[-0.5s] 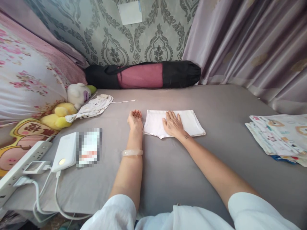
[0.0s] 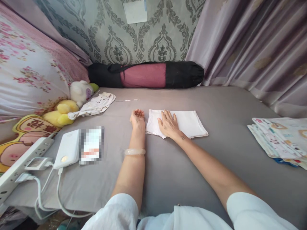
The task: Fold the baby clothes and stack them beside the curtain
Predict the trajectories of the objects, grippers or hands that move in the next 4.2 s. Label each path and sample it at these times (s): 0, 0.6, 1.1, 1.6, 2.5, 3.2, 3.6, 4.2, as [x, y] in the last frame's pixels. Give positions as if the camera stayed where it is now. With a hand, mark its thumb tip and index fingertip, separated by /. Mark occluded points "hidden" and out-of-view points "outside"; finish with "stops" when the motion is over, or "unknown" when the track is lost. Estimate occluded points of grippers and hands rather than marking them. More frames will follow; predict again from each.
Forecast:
left hand: [136, 111]/[137, 110] [135, 111]/[137, 110] [135, 111]/[137, 110] [137, 109]/[139, 109] [164, 118]/[165, 115] [171, 119]/[169, 117] [168, 120]/[167, 115] [165, 118]/[162, 114]
right hand: [160, 119]/[162, 113] [153, 119]/[156, 112] [150, 119]/[151, 112] [149, 122]/[150, 115] [172, 119]/[172, 112] [180, 118]/[180, 112] [181, 119]/[180, 113] [185, 118]/[187, 113]

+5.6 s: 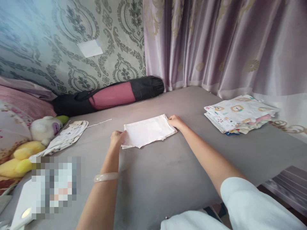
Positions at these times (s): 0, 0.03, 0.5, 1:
pale pink folded baby garment: [148, 132] [148, 131] [148, 132] [168, 121]
left hand: [126, 132]/[125, 136] [127, 132]/[125, 136] [130, 129]/[125, 132] [150, 116]/[145, 117]
right hand: [168, 121]/[168, 122] [167, 121]/[167, 122] [166, 122]/[166, 124] [188, 112]/[189, 114]

